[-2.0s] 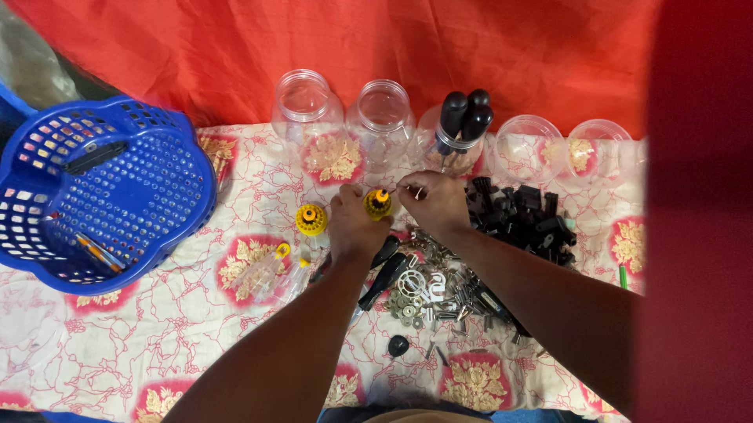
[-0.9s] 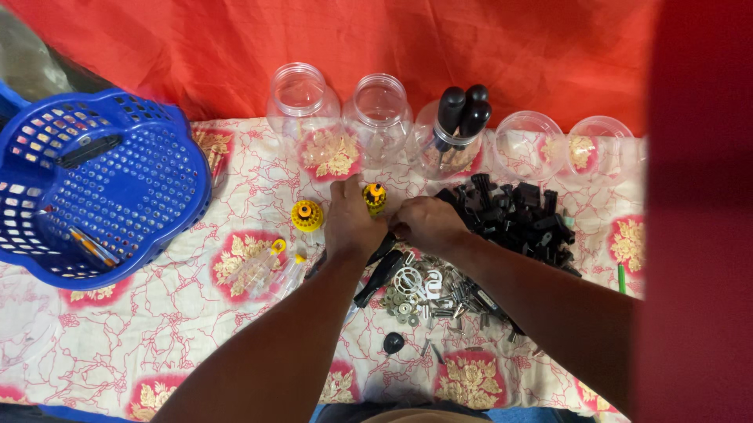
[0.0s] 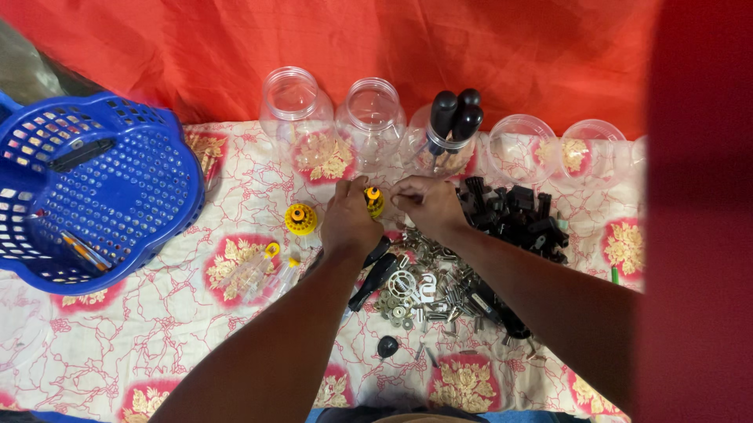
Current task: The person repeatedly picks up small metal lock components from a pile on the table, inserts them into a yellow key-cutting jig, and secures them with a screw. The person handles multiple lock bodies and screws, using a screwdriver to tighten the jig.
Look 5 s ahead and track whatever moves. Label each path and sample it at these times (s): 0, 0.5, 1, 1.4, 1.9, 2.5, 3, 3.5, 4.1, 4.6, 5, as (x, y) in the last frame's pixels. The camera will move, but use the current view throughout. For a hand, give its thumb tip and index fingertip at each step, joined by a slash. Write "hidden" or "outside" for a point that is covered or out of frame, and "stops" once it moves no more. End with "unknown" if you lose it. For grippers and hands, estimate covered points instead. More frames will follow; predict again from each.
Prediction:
left hand: (373, 226)/(365, 181) (373, 219)/(371, 188) (372, 221)/(370, 181) (379, 221)/(369, 171) (380, 242)/(363, 193) (412, 318)/(413, 280) (443, 391)/(446, 351) (446, 411)/(445, 358) (435, 398)/(438, 352) stops
right hand: (396, 201)/(393, 195) (391, 196)/(387, 189) (389, 207)/(388, 192) (397, 205)/(398, 193) (420, 217)/(417, 218) (467, 282)/(461, 275) (491, 341)/(479, 320) (504, 346)/(492, 323) (505, 343)/(485, 305) (495, 345)/(473, 321) (486, 343)/(482, 330)

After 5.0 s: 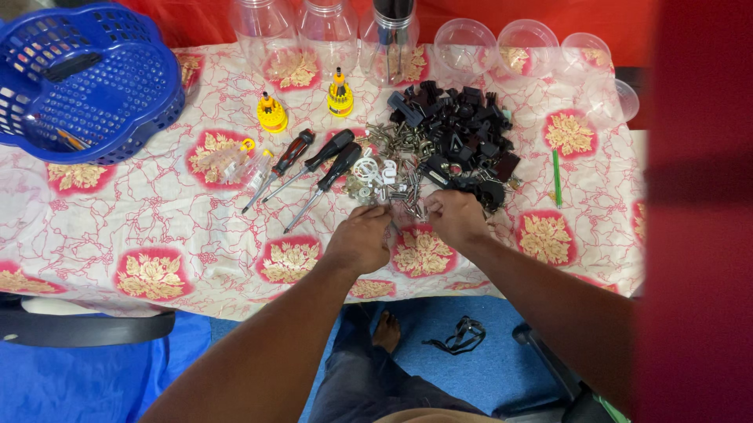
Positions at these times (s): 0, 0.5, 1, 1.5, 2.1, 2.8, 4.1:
small metal screwdriver bit: hidden hidden hidden (420, 216) (413, 201) (398, 188) (369, 144)
left hand: (383, 249)/(389, 214) (383, 249)/(390, 216) (382, 251)/(391, 216) (382, 250)/(390, 217) (413, 223)/(399, 211) (395, 192)/(397, 192) (365, 157)/(371, 159)
right hand: (431, 215)/(428, 205) (424, 217)/(413, 205) (423, 219)/(421, 208) (423, 223)/(429, 215) (426, 201)/(423, 200) (409, 188)/(406, 185) (379, 149)/(376, 147)

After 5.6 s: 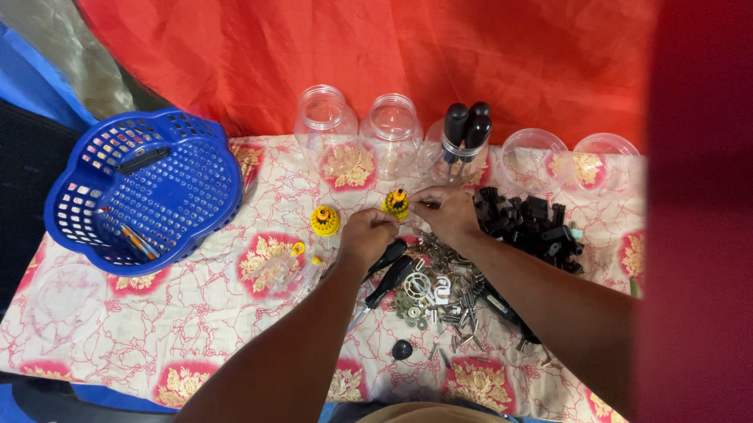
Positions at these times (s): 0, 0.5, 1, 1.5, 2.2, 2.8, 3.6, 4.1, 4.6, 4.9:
small metal screwdriver bit: (411, 203) (404, 220) (413, 208) (409, 206) (406, 204) hidden hidden hidden hidden hidden
left hand: (396, 227)/(397, 224) (399, 225)/(398, 219) (398, 229)/(394, 221) (395, 227)/(393, 219) (395, 228)/(394, 220) (404, 238)/(399, 230) (435, 313)/(438, 295) (445, 369)/(450, 352) (446, 385)/(451, 366) (446, 387)/(450, 369)
right hand: (412, 207)/(412, 200) (413, 227)/(409, 222) (423, 210)/(424, 206) (416, 209)/(418, 203) (410, 208)/(409, 200) (428, 227)/(427, 222) (464, 289)/(462, 281) (486, 342)/(481, 327) (487, 353)/(487, 321) (494, 344)/(495, 328)

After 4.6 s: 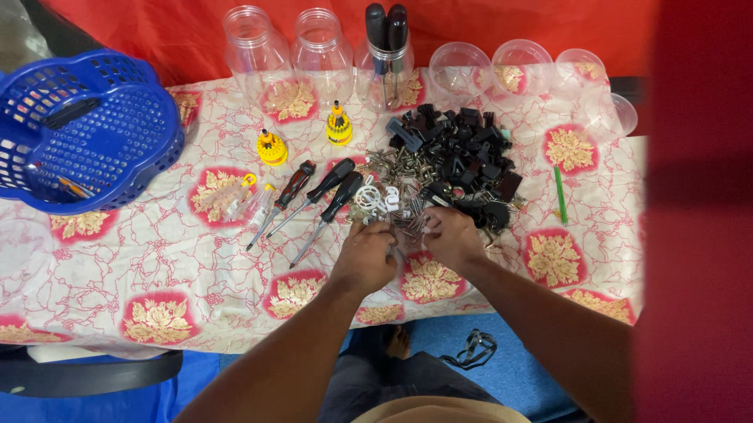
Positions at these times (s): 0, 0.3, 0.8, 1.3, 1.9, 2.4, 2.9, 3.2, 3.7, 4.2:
right hand: (426, 235)/(425, 211) (432, 228)/(433, 217) (423, 240)/(422, 223) (443, 233)/(437, 224) (445, 234)/(444, 217) (451, 231)/(443, 215) (446, 225)/(448, 224) (450, 227)/(445, 220) (440, 229)/(439, 224) (432, 240)/(432, 236)

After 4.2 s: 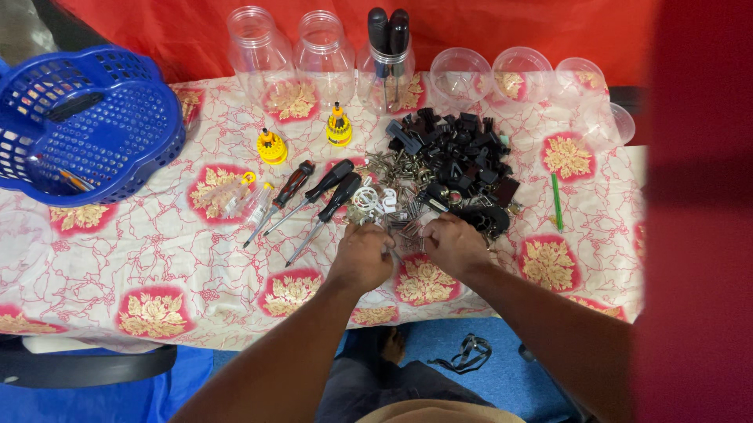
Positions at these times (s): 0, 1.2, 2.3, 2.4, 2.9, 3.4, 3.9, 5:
small metal screwdriver bit: (425, 239) (399, 225) (364, 154) (362, 151) (359, 123) (346, 115) (346, 114) (339, 131)
left hand: (386, 257)/(389, 250) (394, 241)/(392, 232) (359, 155)/(365, 153) (352, 149)/(358, 149) (337, 139)/(336, 138) (334, 135)/(334, 134) (328, 130)/(328, 129) (339, 134)/(332, 131)
right hand: (428, 240)/(429, 235) (404, 232)/(400, 229) (371, 164)/(366, 163) (371, 162)/(365, 157) (364, 120)/(364, 117) (350, 118)/(350, 113) (349, 120)/(347, 113) (349, 136)/(344, 134)

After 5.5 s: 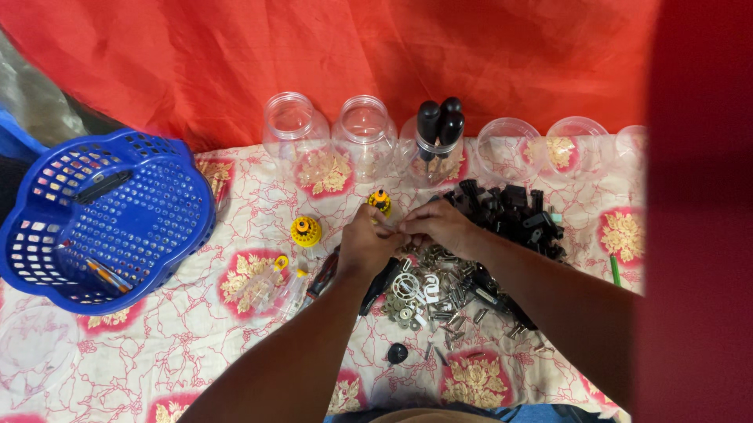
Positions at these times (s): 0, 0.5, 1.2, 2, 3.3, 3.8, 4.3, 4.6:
yellow screwdriver bit holder: (378, 203) (379, 207) (377, 206) (378, 206) (384, 219) stops
small metal screwdriver bit: (394, 228) (408, 197) (391, 196) (391, 201) hidden hidden hidden hidden
left hand: (406, 238)/(384, 224) (401, 231)/(372, 230) (383, 217)/(371, 191) (376, 215)/(372, 189) (382, 249)/(366, 213) (393, 263)/(364, 232) (434, 341)/(428, 303) (443, 387)/(443, 359)
right hand: (405, 226)/(402, 233) (406, 201)/(408, 202) (396, 188)/(395, 189) (395, 199)/(396, 198) (416, 233)/(400, 210) (445, 251)/(434, 230) (485, 322)/(478, 291) (494, 362)/(500, 342)

